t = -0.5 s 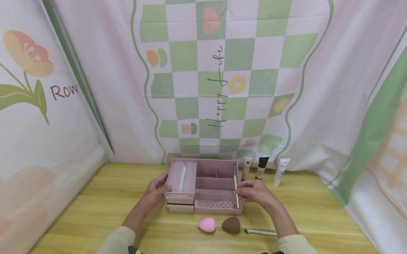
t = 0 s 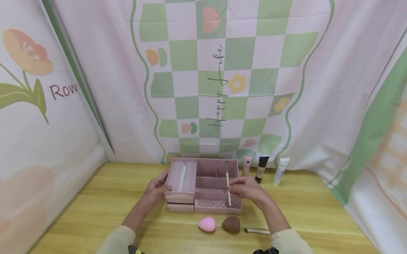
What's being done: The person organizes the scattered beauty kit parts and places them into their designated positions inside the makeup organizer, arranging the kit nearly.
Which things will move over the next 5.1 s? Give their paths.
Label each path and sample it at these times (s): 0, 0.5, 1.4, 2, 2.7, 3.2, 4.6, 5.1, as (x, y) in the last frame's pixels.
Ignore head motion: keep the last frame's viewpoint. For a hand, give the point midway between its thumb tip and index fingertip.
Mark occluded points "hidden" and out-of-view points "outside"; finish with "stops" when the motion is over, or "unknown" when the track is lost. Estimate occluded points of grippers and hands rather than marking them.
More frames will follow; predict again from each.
slim cream double-ended makeup brush: (228, 185) (218, 184) (205, 181) (197, 179) stops
right hand: (236, 187) (227, 185) (214, 181) (206, 179) (204, 178) (203, 179) (203, 178) (219, 180)

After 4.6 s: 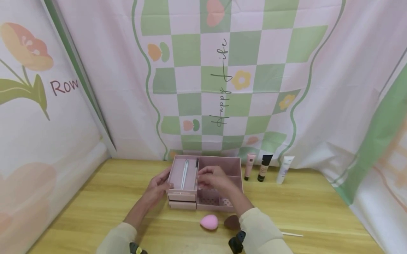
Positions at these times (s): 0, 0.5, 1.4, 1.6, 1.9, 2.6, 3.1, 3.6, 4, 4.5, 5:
cream eyeshadow brush with dark tip: (290, 234) (290, 234) (290, 234) (290, 234) (274, 231) (271, 231) (270, 232) (273, 221) (267, 208) (256, 195) (247, 186)
right hand: (206, 177) (222, 178) (272, 212) (278, 221) (282, 234) (277, 235) (279, 236) (276, 222) (271, 207) (260, 195) (252, 185)

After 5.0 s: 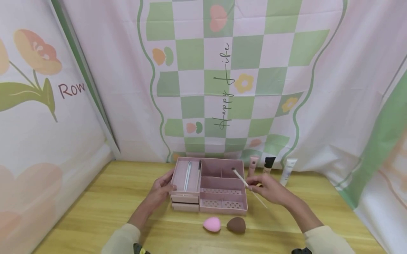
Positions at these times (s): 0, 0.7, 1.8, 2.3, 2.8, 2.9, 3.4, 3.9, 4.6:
cream eyeshadow brush with dark tip: (250, 188) (237, 179) (226, 184) (224, 187) (221, 191) (221, 191) (221, 191) (216, 190) (216, 190)
right hand: (254, 187) (242, 178) (233, 184) (230, 189) (229, 189) (229, 189) (229, 189) (228, 195) (221, 227)

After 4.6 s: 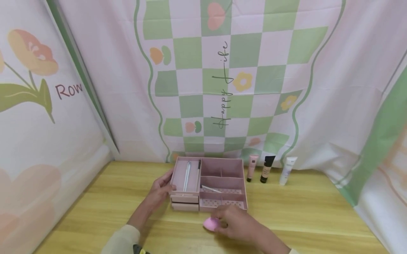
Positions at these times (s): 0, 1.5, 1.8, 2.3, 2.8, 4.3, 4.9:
pink makeup sponge: (212, 224) (214, 201) (214, 198) (211, 201) stops
right hand: (221, 227) (225, 203) (225, 199) (223, 202) (222, 202) (241, 207) (246, 223)

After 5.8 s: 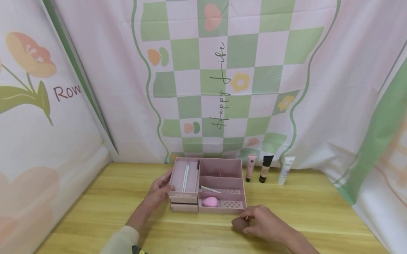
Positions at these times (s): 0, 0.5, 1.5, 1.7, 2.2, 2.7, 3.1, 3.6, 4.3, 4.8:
brown makeup sponge: (240, 224) (238, 217) (231, 199) (230, 199) stops
right hand: (247, 226) (246, 220) (240, 199) (239, 199) (238, 202) (239, 203) (239, 202) (243, 198) (280, 174) (305, 159)

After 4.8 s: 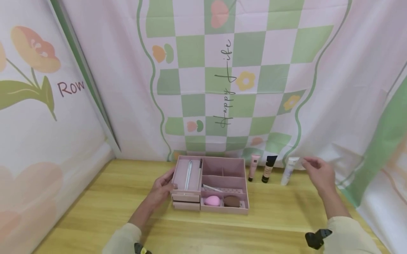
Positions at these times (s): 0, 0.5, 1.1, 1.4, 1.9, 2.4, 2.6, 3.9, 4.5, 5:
white cosmetic tube: (289, 171) (289, 170) (289, 171) (289, 170) (290, 167) (290, 162) (288, 160) (260, 151) (240, 154) (228, 157)
right hand: (309, 160) (302, 159) (297, 163) (298, 162) (300, 158) (302, 151) (302, 148) (271, 139) (250, 143) (238, 146)

